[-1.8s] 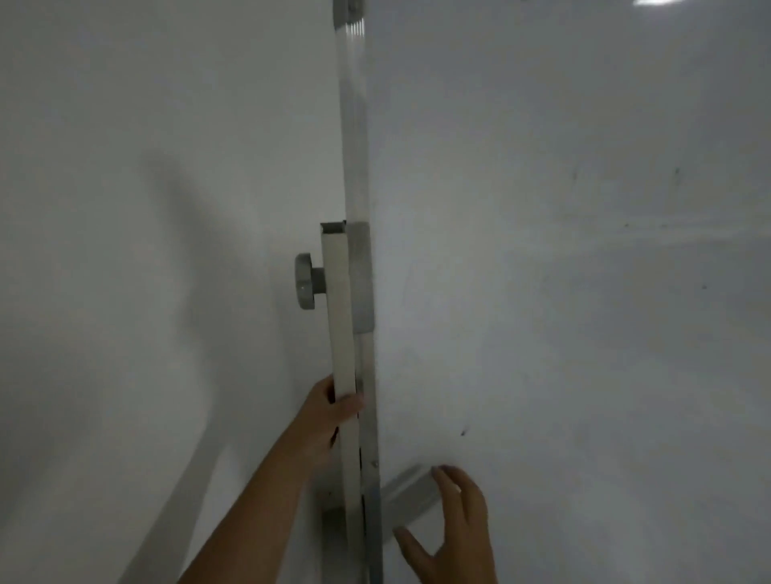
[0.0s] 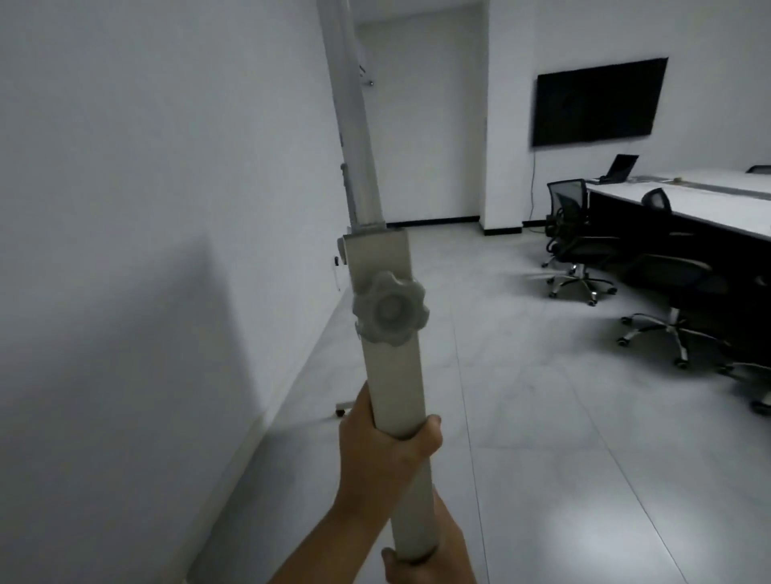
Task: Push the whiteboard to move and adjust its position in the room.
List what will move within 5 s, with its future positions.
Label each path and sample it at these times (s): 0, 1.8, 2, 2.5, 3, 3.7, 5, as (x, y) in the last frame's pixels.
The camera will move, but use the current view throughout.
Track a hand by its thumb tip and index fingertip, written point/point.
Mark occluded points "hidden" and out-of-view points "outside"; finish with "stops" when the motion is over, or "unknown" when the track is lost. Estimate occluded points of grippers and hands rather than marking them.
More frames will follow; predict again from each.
whiteboard on wheeled stand: hidden hidden (300, 197) (319, 187) (338, 178) (360, 171) (391, 162)

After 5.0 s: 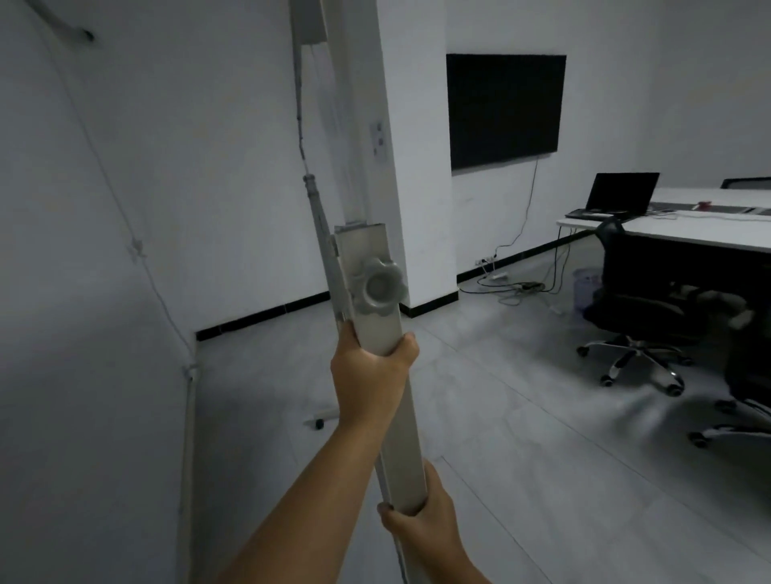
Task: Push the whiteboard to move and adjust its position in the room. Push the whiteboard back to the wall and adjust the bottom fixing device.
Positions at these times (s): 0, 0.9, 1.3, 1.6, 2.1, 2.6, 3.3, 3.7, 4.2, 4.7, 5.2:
whiteboard on wheeled stand: (364, 271) (307, 211) (297, 208) (282, 210) (252, 211) (220, 216) (235, 207) (237, 201) (223, 205) (214, 207) (207, 212)
left hand: (411, 326)/(391, 325) (322, 228)/(313, 225) (307, 222)/(298, 217) (291, 221)/(281, 215) (256, 222)/(247, 218) (217, 225)/(208, 220) (234, 216)/(227, 211) (233, 213)/(227, 209) (216, 210)/(213, 207) (199, 210)/(200, 209) (181, 212)/(182, 210)
right hand: (377, 508)/(399, 449) (314, 309)/(329, 297) (299, 287)/(314, 280) (282, 283)/(299, 275) (251, 287)/(270, 275) (216, 285)/(236, 274) (228, 264)/(248, 257) (229, 258)/(249, 252) (213, 259)/(230, 240) (200, 255)/(215, 242) (185, 257)/(200, 247)

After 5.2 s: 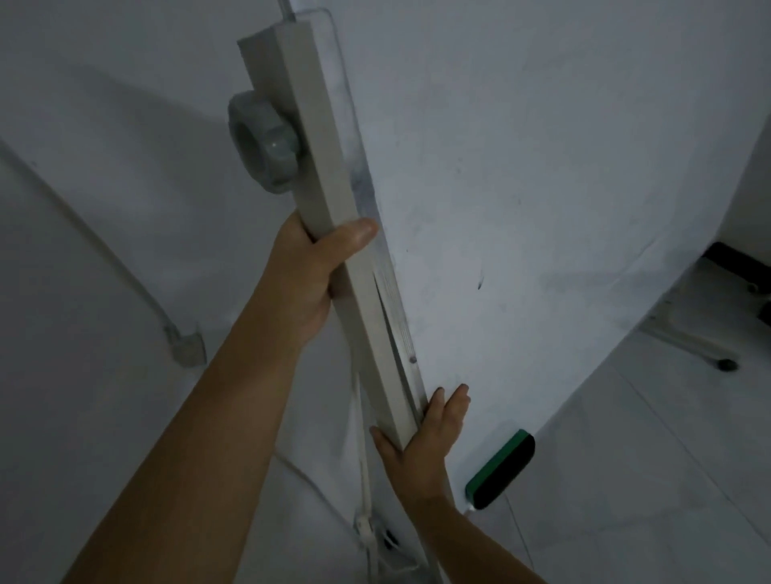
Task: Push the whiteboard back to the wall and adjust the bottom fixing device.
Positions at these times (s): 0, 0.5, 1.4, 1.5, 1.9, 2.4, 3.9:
whiteboard on wheeled stand: (518, 193) (475, 227) (445, 348) (445, 346) (425, 362) (424, 360) (503, 69)
left hand: (374, 226)/(379, 210) (348, 301)/(335, 278) (449, 488)/(410, 520) (439, 487)/(405, 519) (420, 507)/(380, 545) (410, 498)/(373, 542) (209, 115)/outside
right hand: (373, 417)/(444, 375) (377, 444)/(420, 384) (528, 406)/(517, 415) (528, 407)/(516, 417) (503, 434)/(490, 443) (505, 432)/(494, 443) (428, 166)/(412, 70)

